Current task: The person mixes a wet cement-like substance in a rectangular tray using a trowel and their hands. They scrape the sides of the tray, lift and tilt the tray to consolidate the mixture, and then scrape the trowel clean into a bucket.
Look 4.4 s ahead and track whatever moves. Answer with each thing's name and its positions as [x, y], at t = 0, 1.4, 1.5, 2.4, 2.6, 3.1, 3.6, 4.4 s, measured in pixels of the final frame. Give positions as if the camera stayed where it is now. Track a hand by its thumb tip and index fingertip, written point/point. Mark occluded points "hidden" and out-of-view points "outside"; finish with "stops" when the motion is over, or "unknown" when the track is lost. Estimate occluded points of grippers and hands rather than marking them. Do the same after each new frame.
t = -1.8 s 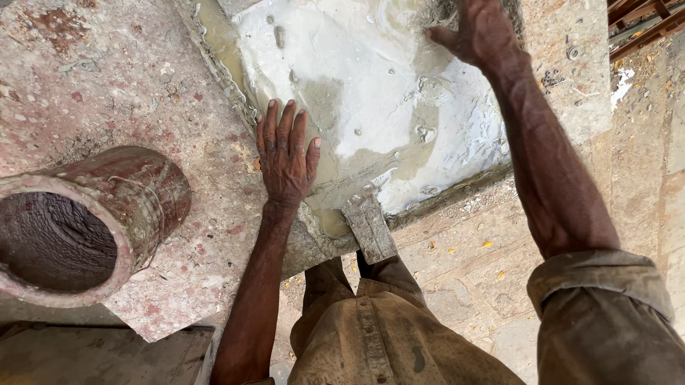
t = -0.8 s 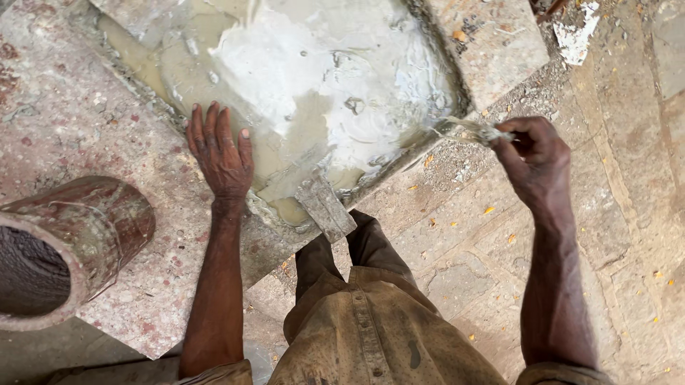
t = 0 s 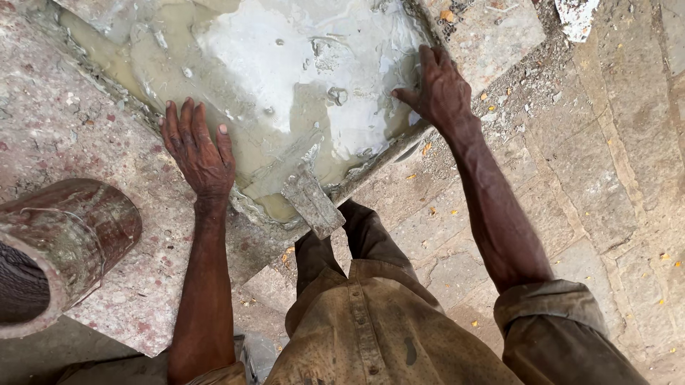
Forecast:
T-shaped scraper trowel: [304, 192] [304, 192] [304, 192] [304, 192] [290, 203] [287, 194] [361, 120] [366, 129]
left hand: [220, 122]/[199, 102] [209, 112]/[190, 93] [208, 108]/[188, 87] [241, 96]/[211, 70] [248, 92]/[219, 69] [260, 89]/[231, 66] [245, 98]/[221, 76] [264, 109]/[252, 81]
right hand: [395, 92]/[422, 48] [591, 168]/[588, 164] [598, 172]/[586, 164] [360, 194]/[364, 190] [363, 186]/[367, 187] [389, 161]/[388, 165] [429, 114]/[423, 122] [476, 115]/[473, 124]

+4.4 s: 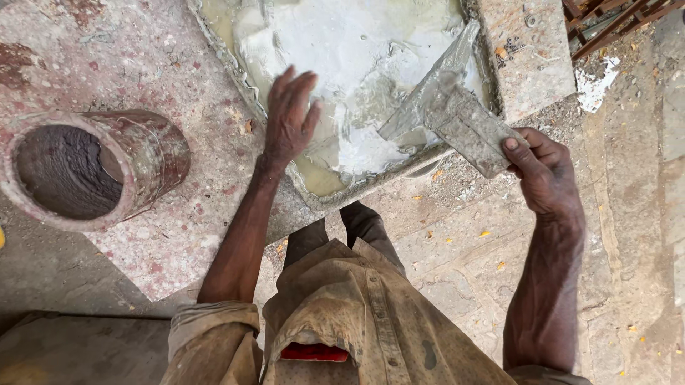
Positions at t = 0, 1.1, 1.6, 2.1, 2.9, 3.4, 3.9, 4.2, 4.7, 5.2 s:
T-shaped scraper trowel: [455, 112] [458, 119] [448, 100] [427, 112] [467, 120] [478, 126] [455, 132] [481, 145] [498, 159] [436, 140]
left hand: [320, 99]/[317, 73] [394, 136]/[393, 133] [410, 158]/[408, 147] [409, 115]/[411, 119] [378, 125]/[375, 101] [398, 125]/[394, 115] [355, 104]/[352, 94] [392, 114]/[402, 100] [391, 105]/[384, 108] [347, 60]/[345, 52]
right hand: [508, 142]/[503, 150] [526, 147]/[520, 149] [500, 136]/[493, 143] [479, 143]/[473, 150] [508, 158]/[499, 165] [513, 165]/[504, 168] [486, 164]/[478, 168] [506, 186]/[498, 191] [502, 200]/[494, 202] [450, 166]/[444, 173]

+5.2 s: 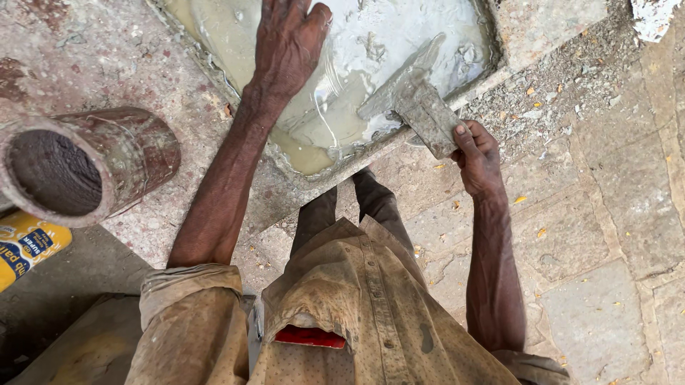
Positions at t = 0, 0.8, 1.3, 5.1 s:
T-shaped scraper trowel: [417, 102] hidden hidden [428, 145]
left hand: [324, 24]/[320, 14] [376, 88]/[394, 72] [509, 154]/[519, 138] unknown
right hand: [459, 128]/[453, 137] [399, 85]/[428, 61] [546, 174]/[561, 165] [407, 162]/[415, 162]

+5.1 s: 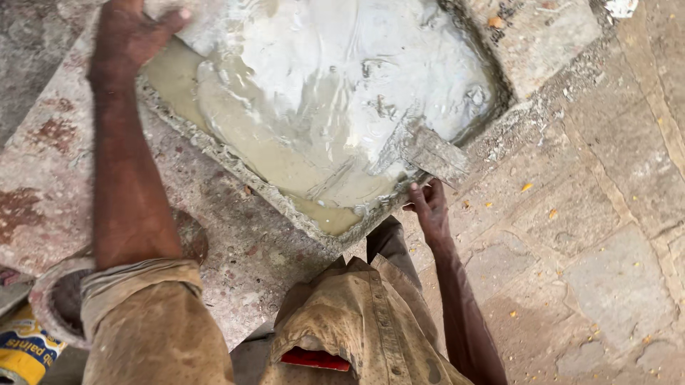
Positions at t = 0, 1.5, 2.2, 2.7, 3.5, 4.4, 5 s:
rectangular cement mixing tray: hidden [333, 118] [350, 125] [346, 123] [478, 233] [454, 240] [428, 231]
T-shaped scraper trowel: [425, 150] [425, 150] [423, 157] [420, 148] [502, 260] [475, 266] [466, 256]
flat rectangular metal scraper: hidden [218, 98] [214, 98] [219, 107] [390, 215] [402, 222] [386, 197]
right hand: [416, 186]/[422, 180] [435, 208]/[431, 201] [456, 163]/[426, 157] [454, 158]/[435, 151] [543, 276]/[520, 266] [508, 271]/[485, 269] [490, 251]/[474, 255]

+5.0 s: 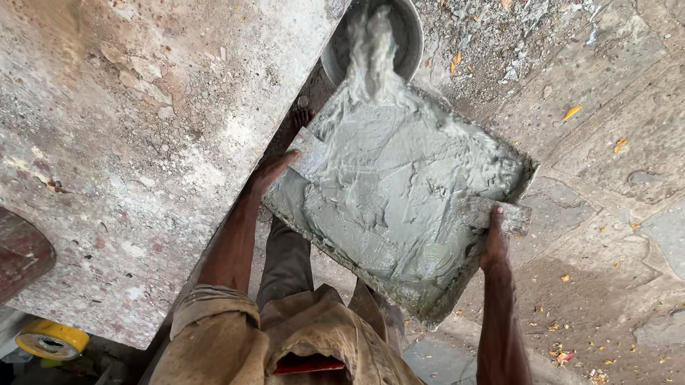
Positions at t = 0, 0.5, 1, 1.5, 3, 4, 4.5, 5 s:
rectangular cement mixing tray: [396, 192] [397, 195] [405, 202] [406, 205] [407, 221] [406, 219] [409, 203] [413, 186]
T-shaped scraper trowel: [487, 214] [491, 215] [503, 224] [509, 226] [517, 235] [516, 225] [518, 214] [520, 224]
flat rectangular metal scraper: [308, 154] [308, 148] [312, 158] [311, 158] [311, 171] [311, 170] [311, 154] [308, 154]
left hand: [302, 148]/[301, 148] [299, 139]/[277, 106] [311, 150]/[307, 147] [307, 146]/[307, 144] [308, 167]/[304, 162] [308, 162]/[304, 161] [305, 152]/[290, 159] [301, 152]/[285, 161]
right hand: [501, 209]/[488, 214] [500, 215]/[484, 221] [514, 224]/[500, 238] [520, 227]/[500, 239] [529, 236]/[515, 238] [530, 230]/[524, 233] [532, 220]/[521, 228] [533, 227]/[515, 239]

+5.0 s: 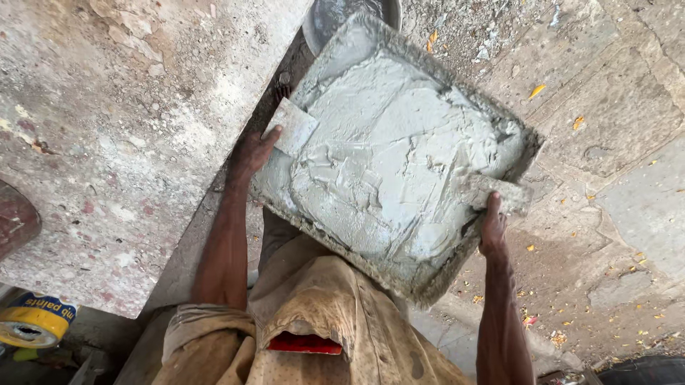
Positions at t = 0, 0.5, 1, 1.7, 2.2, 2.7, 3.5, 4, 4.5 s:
rectangular cement mixing tray: [391, 158] [385, 186] [393, 198] [385, 178] [398, 206] [351, 157] [162, 23] outside outside
T-shaped scraper trowel: [487, 192] [483, 201] [487, 199] [483, 188] [506, 236] [495, 193] [321, 95] [240, 64] [238, 64]
flat rectangular metal scraper: [290, 127] [293, 146] [299, 152] [295, 129] [299, 151] [197, 137] outside outside outside
left hand: [283, 124]/[267, 135] [283, 141]/[270, 162] [293, 144]/[283, 155] [289, 123]/[270, 130] [284, 159]/[271, 159] [166, 155]/[181, 147] outside outside outside
right hand: [498, 194]/[483, 207] [496, 204]/[489, 206] [498, 197]/[485, 208] [497, 189]/[486, 199] [520, 238]/[504, 227] [516, 187]/[493, 177] [384, 101]/[370, 101] [348, 84]/[335, 71] [381, 108]/[373, 97]

